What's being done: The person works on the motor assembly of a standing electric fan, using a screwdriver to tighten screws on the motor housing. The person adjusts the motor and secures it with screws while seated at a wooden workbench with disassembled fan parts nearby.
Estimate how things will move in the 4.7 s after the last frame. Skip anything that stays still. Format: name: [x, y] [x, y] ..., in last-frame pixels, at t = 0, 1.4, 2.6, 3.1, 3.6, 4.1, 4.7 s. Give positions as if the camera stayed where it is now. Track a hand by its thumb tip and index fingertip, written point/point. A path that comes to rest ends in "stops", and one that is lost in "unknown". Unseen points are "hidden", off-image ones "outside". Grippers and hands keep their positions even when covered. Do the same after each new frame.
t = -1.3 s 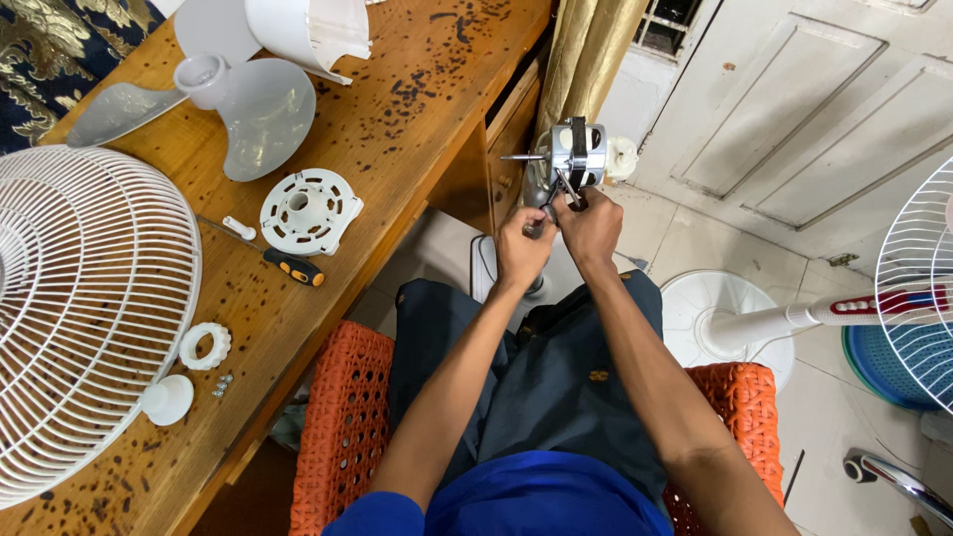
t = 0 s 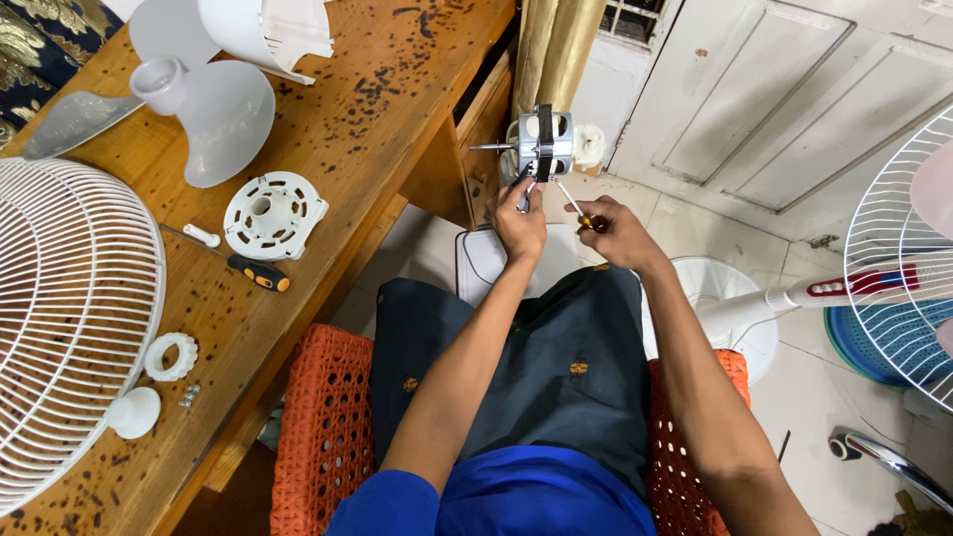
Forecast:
amber-handled screwdriver: [582, 211] [607, 177] stops
right hand: [581, 237]/[569, 210] [633, 172]/[643, 158] [636, 163]/[634, 145] [634, 164]/[636, 157] [640, 157]/[631, 146] [639, 166]/[629, 148] [638, 168]/[631, 151]

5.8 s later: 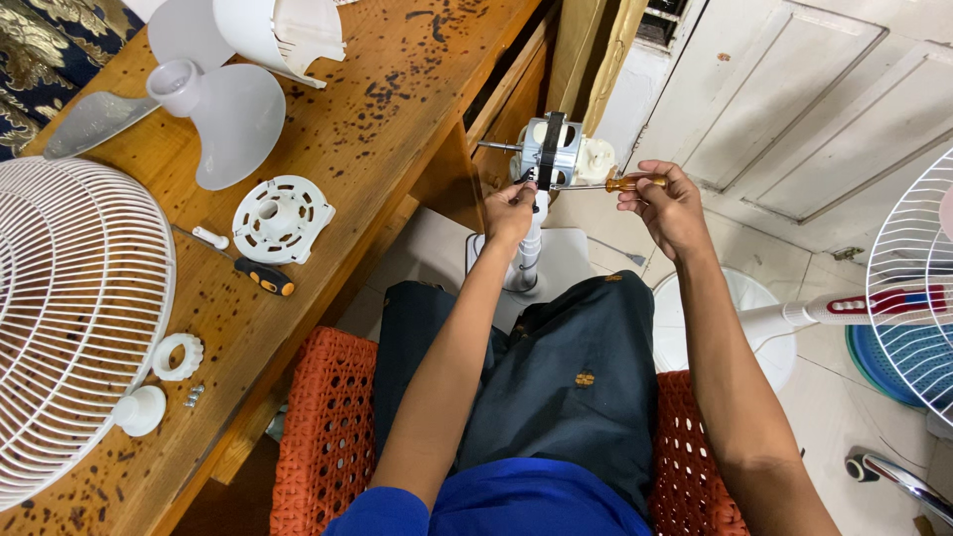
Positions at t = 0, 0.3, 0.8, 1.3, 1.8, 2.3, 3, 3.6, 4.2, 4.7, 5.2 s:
amber-handled screwdriver: [612, 185] [611, 189] [610, 197] [608, 203] [612, 203] [619, 202] [590, 242] [578, 232] stops
silver fan motor assembly: [551, 150] [552, 151] [553, 155] [551, 156] [557, 157] [565, 158] stops
right hand: [642, 184]/[641, 167] [641, 182]/[635, 179] [637, 205]/[633, 192] [628, 214]/[625, 198] [641, 188]/[630, 209] [644, 200]/[643, 192] [578, 209]/[573, 210] [571, 201]/[571, 202] stops

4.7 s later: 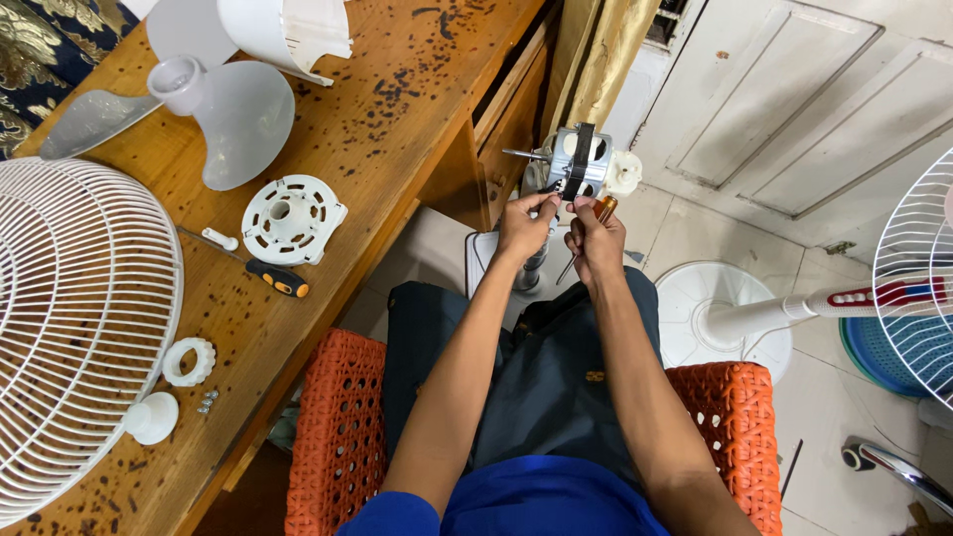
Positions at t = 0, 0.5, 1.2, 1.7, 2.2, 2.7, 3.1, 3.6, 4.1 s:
left hand: [557, 197]/[556, 196] [555, 197]/[555, 195] [554, 198]/[554, 197] [545, 198]/[542, 197] [546, 197]/[547, 199] [541, 202]/[540, 199] [528, 210]/[529, 204] [532, 216]/[530, 204] [538, 204]/[532, 200]
right hand: [579, 203]/[576, 204] [581, 198]/[576, 206] [577, 202]/[576, 204] [570, 202]/[570, 205] [571, 200]/[567, 204] [566, 199]/[565, 203] [556, 202]/[559, 206] stops

